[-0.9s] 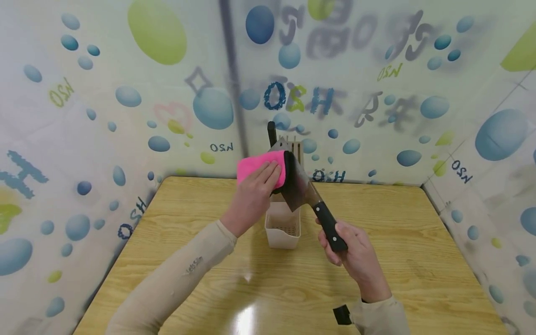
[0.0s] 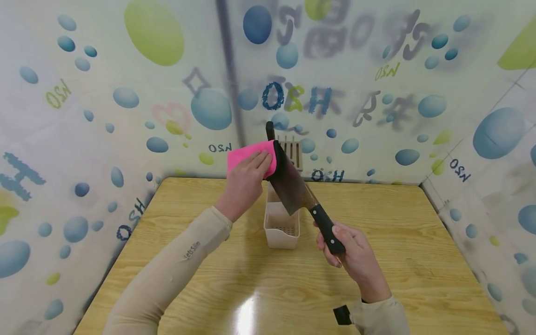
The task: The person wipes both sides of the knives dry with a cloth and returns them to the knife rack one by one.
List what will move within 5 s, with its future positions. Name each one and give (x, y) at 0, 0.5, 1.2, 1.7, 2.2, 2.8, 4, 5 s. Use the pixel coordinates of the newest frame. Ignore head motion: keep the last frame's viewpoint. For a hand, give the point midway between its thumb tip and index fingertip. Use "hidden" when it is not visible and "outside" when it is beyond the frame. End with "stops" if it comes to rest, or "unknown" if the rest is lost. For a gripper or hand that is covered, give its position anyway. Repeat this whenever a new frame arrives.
black-handled cleaver: (308, 198) (307, 194) (311, 188) (320, 181) (328, 173) (329, 170) (328, 151) (327, 140)
pink cloth with black trim: (253, 160) (259, 166) (265, 176) (241, 178) (227, 190) (221, 206) (220, 221) (223, 225)
left hand: (263, 164) (270, 171) (273, 184) (247, 184) (232, 192) (226, 208) (254, 197) (272, 195)
right hand: (320, 226) (318, 223) (319, 219) (330, 212) (339, 202) (340, 193) (347, 162) (349, 142)

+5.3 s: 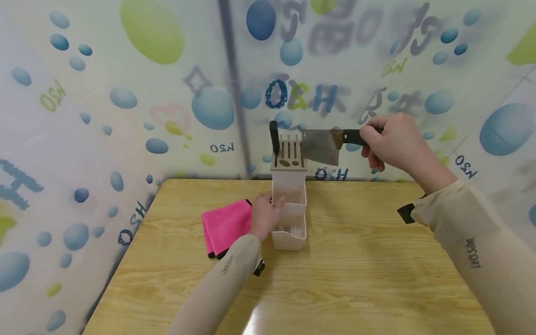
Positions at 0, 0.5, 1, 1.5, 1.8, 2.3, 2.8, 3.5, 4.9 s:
black-handled cleaver: (336, 140) (329, 137) (324, 132) (319, 130) (316, 132) (311, 132) (307, 136) (304, 138) (304, 141)
right hand: (360, 139) (356, 131) (343, 117) (333, 112) (325, 114) (315, 115) (309, 117) (301, 123) (300, 128)

